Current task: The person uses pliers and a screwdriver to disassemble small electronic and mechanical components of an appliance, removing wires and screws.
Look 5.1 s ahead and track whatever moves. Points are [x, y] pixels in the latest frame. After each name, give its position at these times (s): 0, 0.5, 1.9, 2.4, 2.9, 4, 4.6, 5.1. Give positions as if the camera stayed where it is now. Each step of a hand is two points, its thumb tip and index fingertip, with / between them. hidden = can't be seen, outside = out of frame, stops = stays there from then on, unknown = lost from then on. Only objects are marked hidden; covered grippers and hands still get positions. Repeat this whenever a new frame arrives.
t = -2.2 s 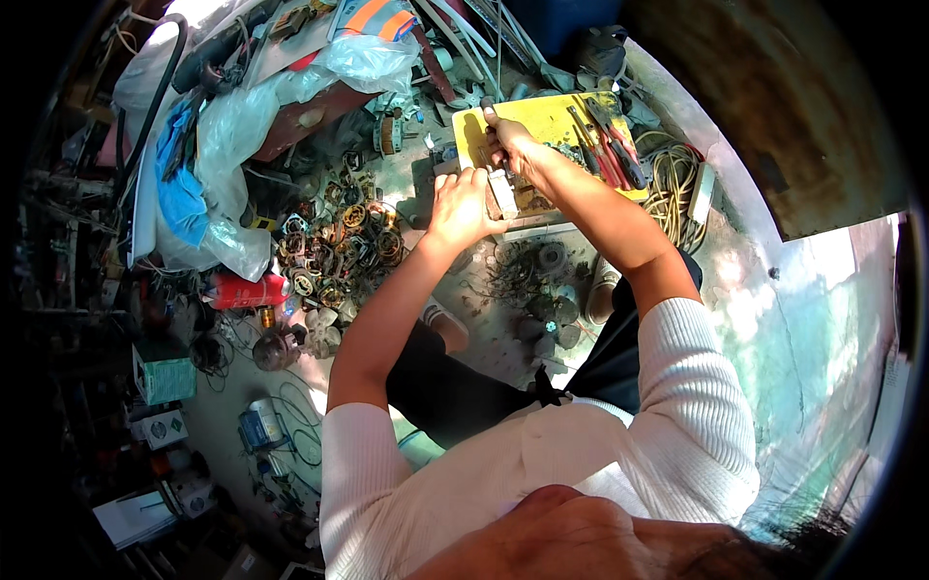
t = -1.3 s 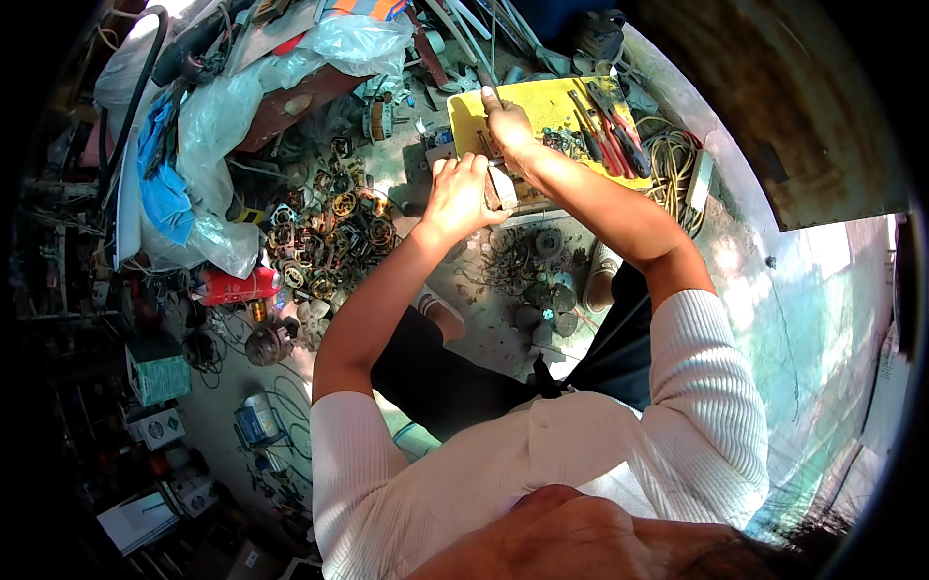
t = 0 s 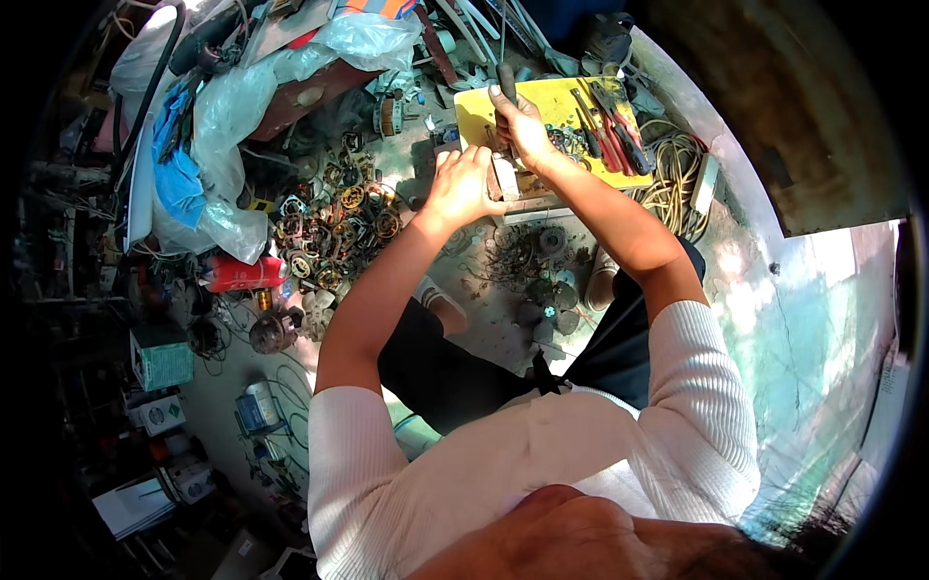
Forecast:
black-handled ratchet wrench: [509, 106] [504, 117] [488, 152] [505, 113] [510, 104] [506, 123] stops
left hand: [505, 205]/[484, 157] [504, 207]/[485, 158] [506, 206]/[498, 170] [503, 204]/[486, 154] stops
right hand: [492, 87]/[504, 110] [490, 79]/[499, 109] [465, 161]/[485, 159] [484, 88]/[494, 109] [489, 92]/[492, 111] [488, 112]/[486, 122] [489, 93]/[500, 111] [479, 96]/[487, 116]

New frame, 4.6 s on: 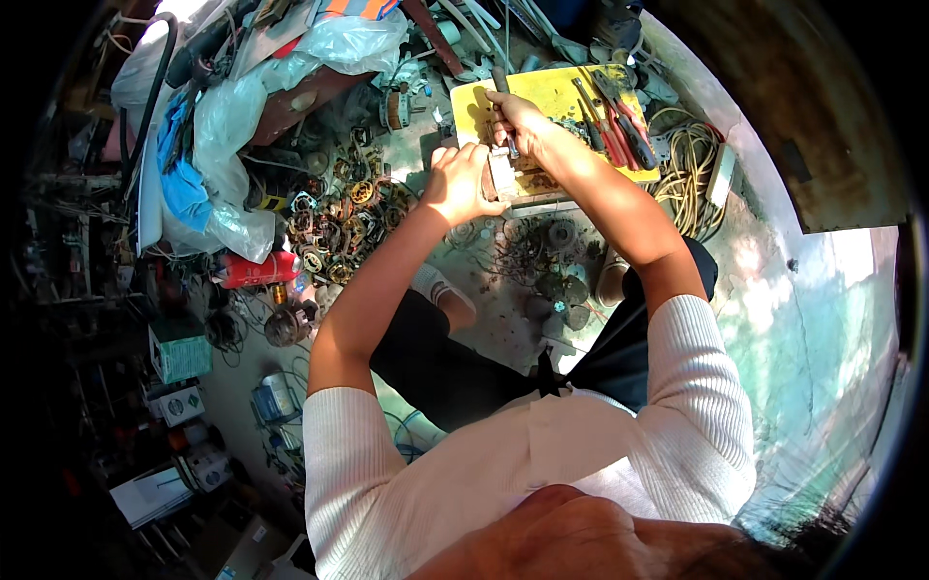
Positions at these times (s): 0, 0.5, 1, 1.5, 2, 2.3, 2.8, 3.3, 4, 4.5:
small metal electric motor: [498, 174] [498, 177] [495, 181] [495, 177] [475, 193] [489, 188] [485, 169] [491, 163] [495, 164] [505, 160]
black-handled ratchet wrench: [505, 112] [499, 113] [497, 114] [559, 139] [566, 141] [561, 143] [558, 151] [583, 129] [519, 102] [519, 108]
left hand: [501, 207]/[483, 153] [503, 207]/[484, 156] [503, 205]/[479, 161] [502, 203]/[481, 153] [464, 160]/[479, 172] [489, 163]/[481, 176] [482, 153]/[462, 128] [496, 193]/[474, 134] [501, 197]/[487, 143] [511, 194]/[489, 147]
right hand: [484, 88]/[495, 107] [474, 91]/[482, 113] [475, 108]/[476, 118] [538, 141]/[536, 128] [556, 139]/[546, 150] [543, 149]/[535, 165] [542, 153]/[532, 167] [570, 125]/[572, 122] [503, 59]/[511, 83] [503, 63]/[507, 84]

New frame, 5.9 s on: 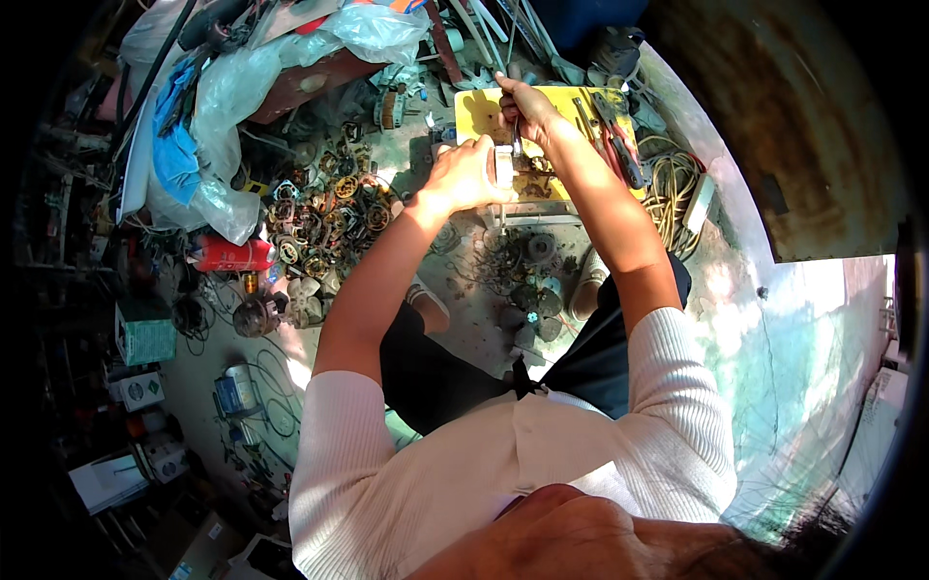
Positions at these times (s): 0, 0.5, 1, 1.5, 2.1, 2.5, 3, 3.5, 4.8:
black-handled ratchet wrench: [514, 119] [520, 194] [588, 137] [539, 143] [528, 129] [541, 168] [530, 227] [538, 151] [607, 118]
left hand: [510, 195]/[487, 154] [502, 192]/[486, 154] [506, 201]/[493, 136] [505, 203]/[493, 139] [504, 192]/[485, 147] [512, 195]/[493, 142] [507, 198]/[491, 138] [508, 195]/[491, 142] [511, 191]/[466, 144]
right hand: [497, 70]/[507, 90] [499, 197]/[510, 193] [576, 116]/[571, 125] [534, 111]/[528, 128] [508, 101]/[505, 116] [514, 154]/[523, 170] [512, 236]/[516, 224] [520, 148]/[526, 162] [594, 126]/[579, 109]

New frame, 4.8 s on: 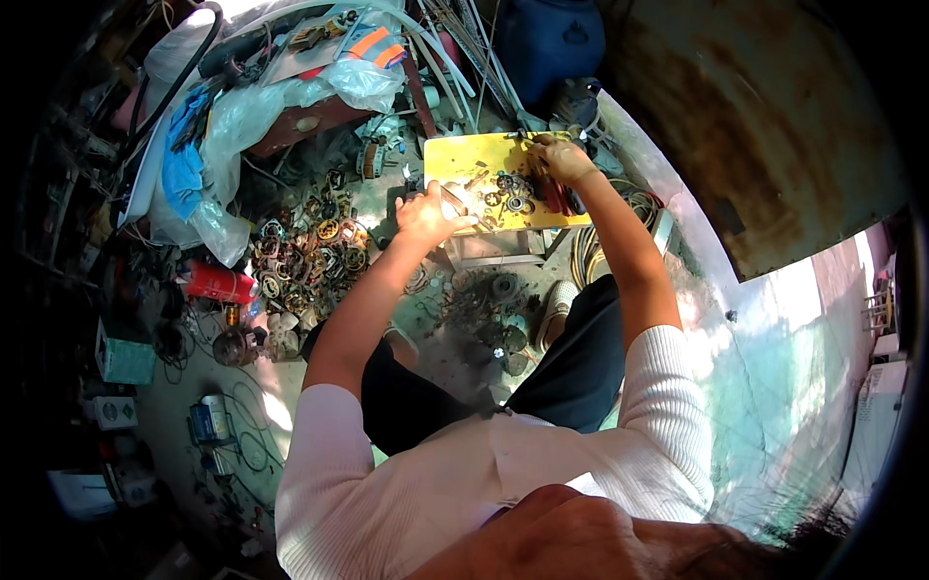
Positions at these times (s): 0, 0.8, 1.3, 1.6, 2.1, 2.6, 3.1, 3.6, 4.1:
small black-handled screwdriver: hidden hidden [508, 176] [478, 204] [470, 201] stops
left hand: [466, 226]/[428, 186] [445, 233]/[454, 182] [451, 215]/[416, 187] [443, 221]/[412, 184] [452, 219]/[421, 190] [447, 223]/[423, 191] unknown
right hand: [540, 167]/[527, 153] [531, 173]/[538, 169] [505, 179]/[504, 178] [483, 206]/[480, 209] [477, 205]/[473, 206] [478, 205]/[473, 204] [476, 206]/[473, 203] [477, 202]/[481, 200] [477, 196]/[491, 204]

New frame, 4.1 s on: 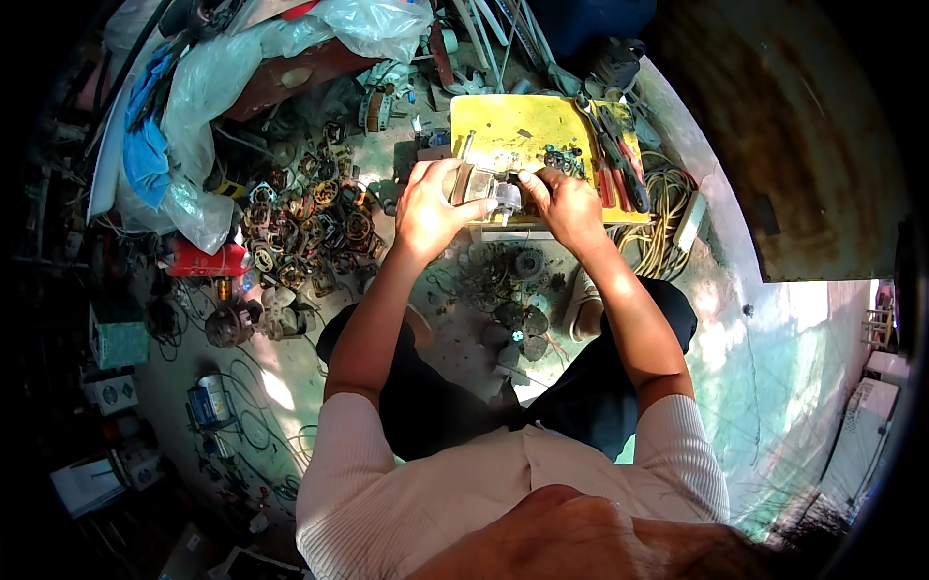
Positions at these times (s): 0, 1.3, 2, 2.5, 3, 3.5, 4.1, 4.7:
small black-handled screwdriver: [515, 177] [527, 167] stops
right hand: [527, 176]/[539, 184] [544, 168]/[542, 153] [542, 167]/[541, 153] [546, 167]/[547, 150] stops

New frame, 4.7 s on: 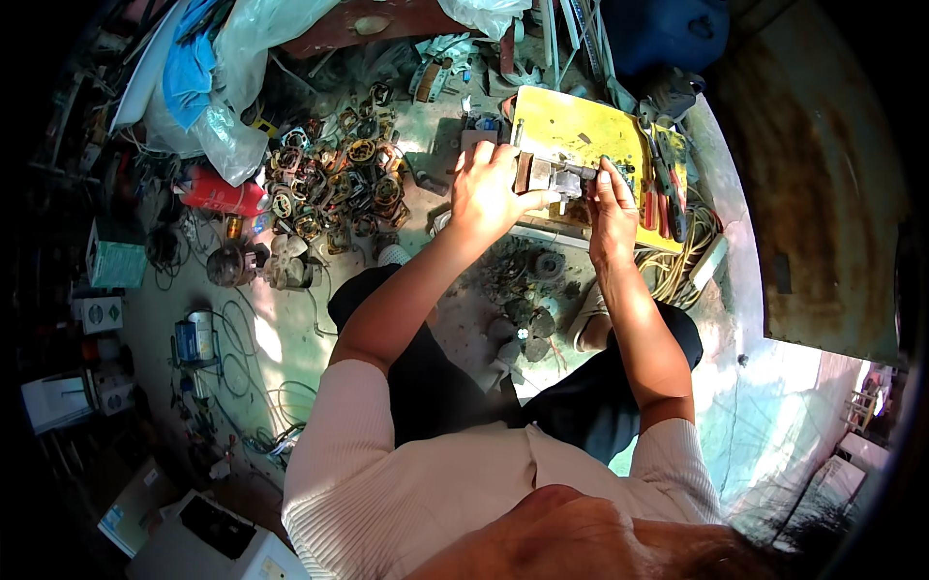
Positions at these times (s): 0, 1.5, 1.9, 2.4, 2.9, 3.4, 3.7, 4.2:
small black-handled screwdriver: [584, 173] [586, 167] [580, 164] [582, 164] [590, 165] [564, 158] [563, 155] [622, 166]
left hand: [544, 197]/[512, 151] [545, 190]/[515, 154] [510, 154]/[510, 149] [506, 144]/[502, 144] [513, 159]/[512, 148] [519, 207]/[515, 151] [508, 210]/[515, 150] [506, 207]/[512, 147]
right hand: [601, 173]/[602, 160] [599, 170]/[603, 156] [604, 162]/[600, 165] [598, 169]/[598, 160] [610, 166]/[607, 160] [558, 156]/[554, 153] [534, 157]/[540, 157] [618, 166]/[620, 158]

